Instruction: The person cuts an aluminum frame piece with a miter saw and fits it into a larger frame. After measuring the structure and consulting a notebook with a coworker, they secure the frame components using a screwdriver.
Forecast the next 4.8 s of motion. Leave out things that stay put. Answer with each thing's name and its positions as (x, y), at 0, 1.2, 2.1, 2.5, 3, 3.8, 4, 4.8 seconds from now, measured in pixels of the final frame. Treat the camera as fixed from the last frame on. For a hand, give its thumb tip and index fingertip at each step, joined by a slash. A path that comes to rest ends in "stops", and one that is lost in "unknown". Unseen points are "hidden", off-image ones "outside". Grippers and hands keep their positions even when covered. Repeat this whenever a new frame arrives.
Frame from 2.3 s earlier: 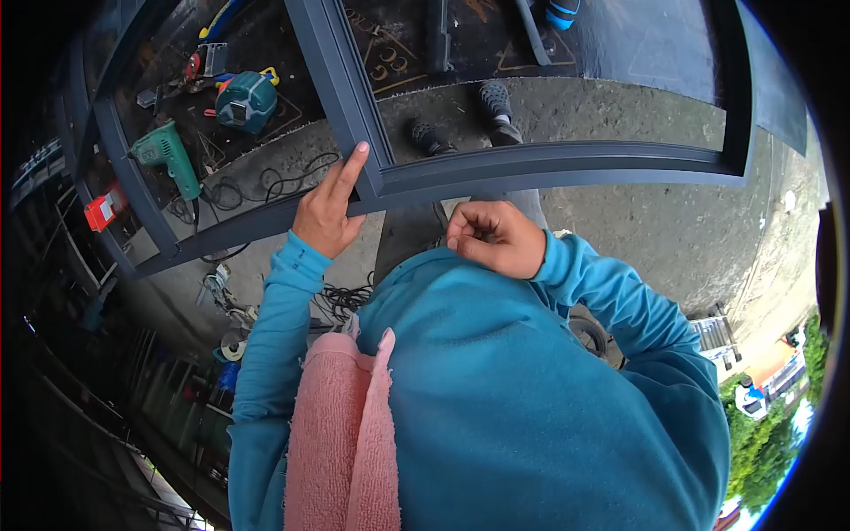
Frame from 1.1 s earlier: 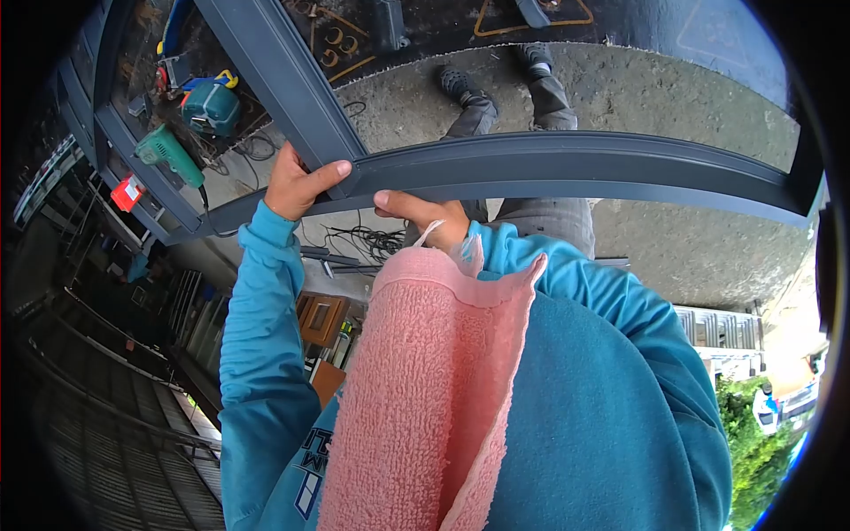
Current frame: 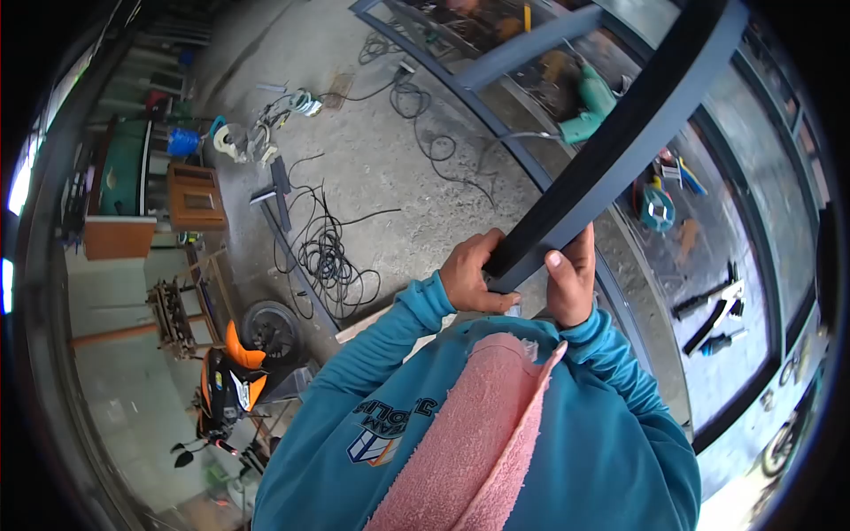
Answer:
dark gray aluminum frame piece: (624, 143) (233, 133) (259, 145) (265, 153) stops
left hand: (514, 297)/(508, 252) (224, 157)/(216, 161) (251, 147)/(254, 158) (261, 155)/(264, 163) stops
right hand: (549, 255)/(562, 207) (226, 105)/(230, 101) (226, 114)/(225, 112) (209, 126)/(214, 128) (211, 128)/(216, 127) (218, 121)/(223, 126) stops

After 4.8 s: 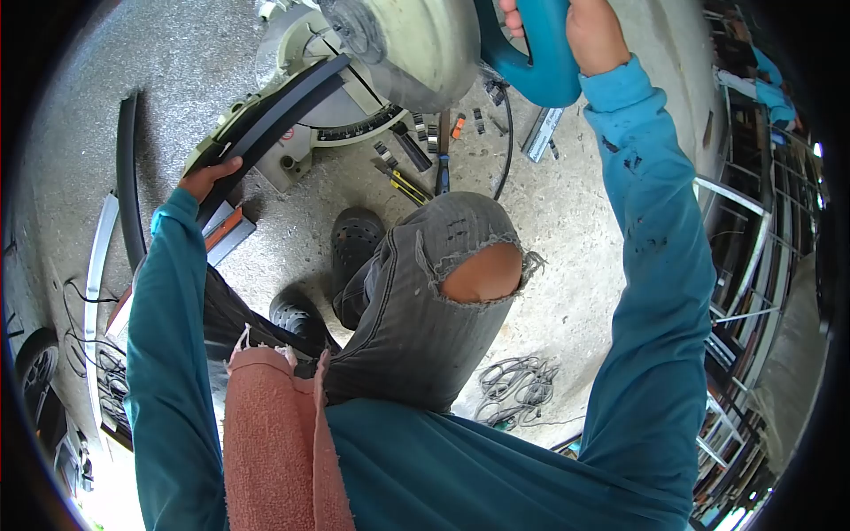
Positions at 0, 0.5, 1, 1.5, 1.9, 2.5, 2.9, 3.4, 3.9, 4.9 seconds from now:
Makita miter saw with teal handle: (392, 46) (390, 73) (388, 85) (386, 87) (383, 90) (383, 92) (387, 91) (402, 63) (405, 63) (399, 69)
right hand: outside outside outside/(494, 5) outside/(496, 4) (526, 3)/(495, 11) (519, 21)/(489, 27) (503, 45)/(483, 50) outside outside outside/(499, 11)

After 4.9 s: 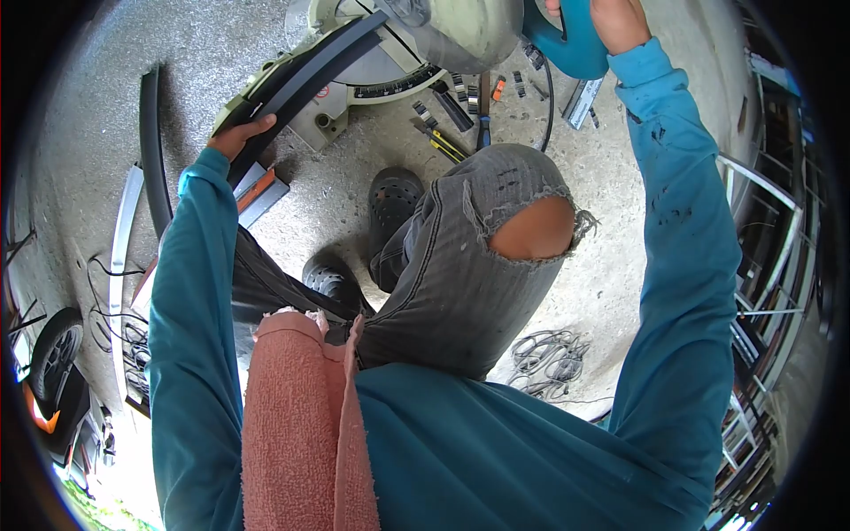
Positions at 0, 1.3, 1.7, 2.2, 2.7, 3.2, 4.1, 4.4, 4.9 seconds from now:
dark gray aluminum frame piece: (300, 78) (302, 79) (301, 79) (301, 78) (302, 78) (303, 77) outside (64, 165) (171, 222)
Makita miter saw with teal handle: (436, 29) (434, 30) (432, 31) (431, 29) (432, 30) (434, 28) outside stops
left hand: (273, 119)/(269, 107) (273, 118)/(264, 108) (273, 119)/(266, 110) (275, 117)/(268, 106) (275, 118)/(266, 106) (274, 120)/(265, 104) (129, 187)/(83, 160) (148, 175)/(122, 167) (173, 207)/(156, 208)
right hand: outside outside outside outside outside outside (104, 229)/(101, 86) (108, 213)/(76, 138) (235, 234)/(126, 138)

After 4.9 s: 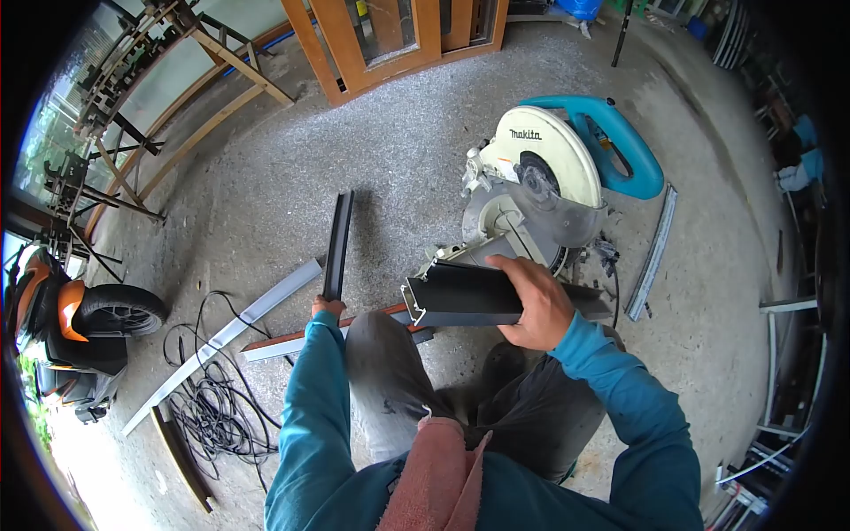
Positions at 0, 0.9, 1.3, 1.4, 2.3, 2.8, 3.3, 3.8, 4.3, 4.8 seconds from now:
dark gray aluminum frame piece: (485, 295) (604, 308) (611, 344) (613, 348) (611, 349) (606, 347) (605, 345) (603, 332) (595, 313) (619, 292)
dark aluminum profile with printed film: (337, 248) (469, 196) (340, 315) (339, 390) (387, 408) (412, 415) (410, 401) (473, 203) (463, 276) (368, 209)
left hand: (344, 306)/(324, 298) (456, 340)/(454, 295) (505, 366)/(509, 312) (502, 372)/(511, 320) (499, 365)/(509, 320) (500, 374)/(512, 320) (503, 366)/(511, 318) (510, 356)/(511, 315) (482, 279)/(486, 294) (386, 227)/(342, 215)
right hand: (501, 312)/(495, 258) (548, 327)/(558, 274) (567, 360)/(579, 312) (568, 366)/(580, 317) (560, 366)/(571, 327) (561, 365)/(571, 327) (561, 362)/(571, 325) (566, 349)/(571, 307) (559, 328)/(554, 310) (634, 303)/(606, 271)

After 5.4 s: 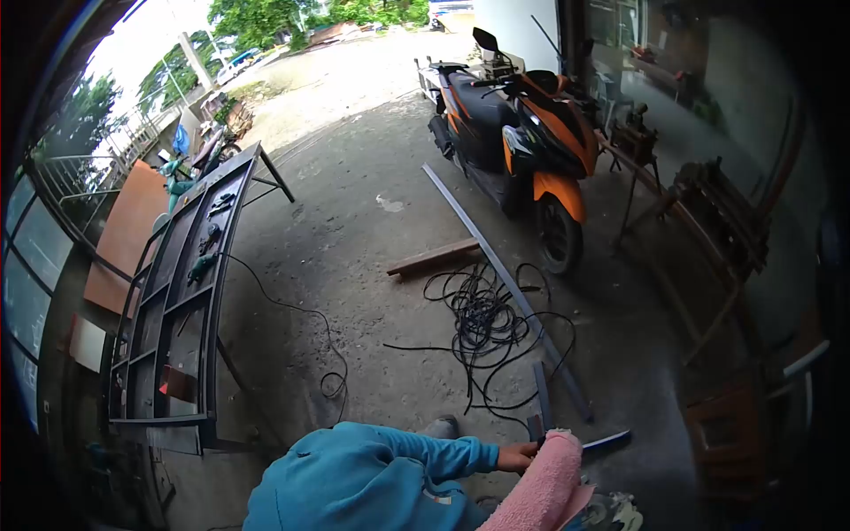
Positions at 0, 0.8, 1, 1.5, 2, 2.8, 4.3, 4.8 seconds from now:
dark gray aluminum frame piece: (429, 460) (251, 239) (219, 280) (217, 277) (217, 262) (216, 267) (213, 299) (214, 296)
left hand: (543, 461)/(554, 447) (237, 235)/(240, 248) (204, 273)/(209, 285) (202, 263)/(204, 271) (205, 247)/(207, 258) (204, 254)/(208, 264) (200, 286)/(205, 297) (203, 284)/(207, 294)
right hand: (544, 472)/(552, 457) (309, 235)/(297, 233) (265, 240)/(253, 247) (248, 241)/(240, 249) (243, 229)/(237, 237) (241, 231)/(236, 238) (241, 258)/(238, 263) (243, 255)/(239, 260)

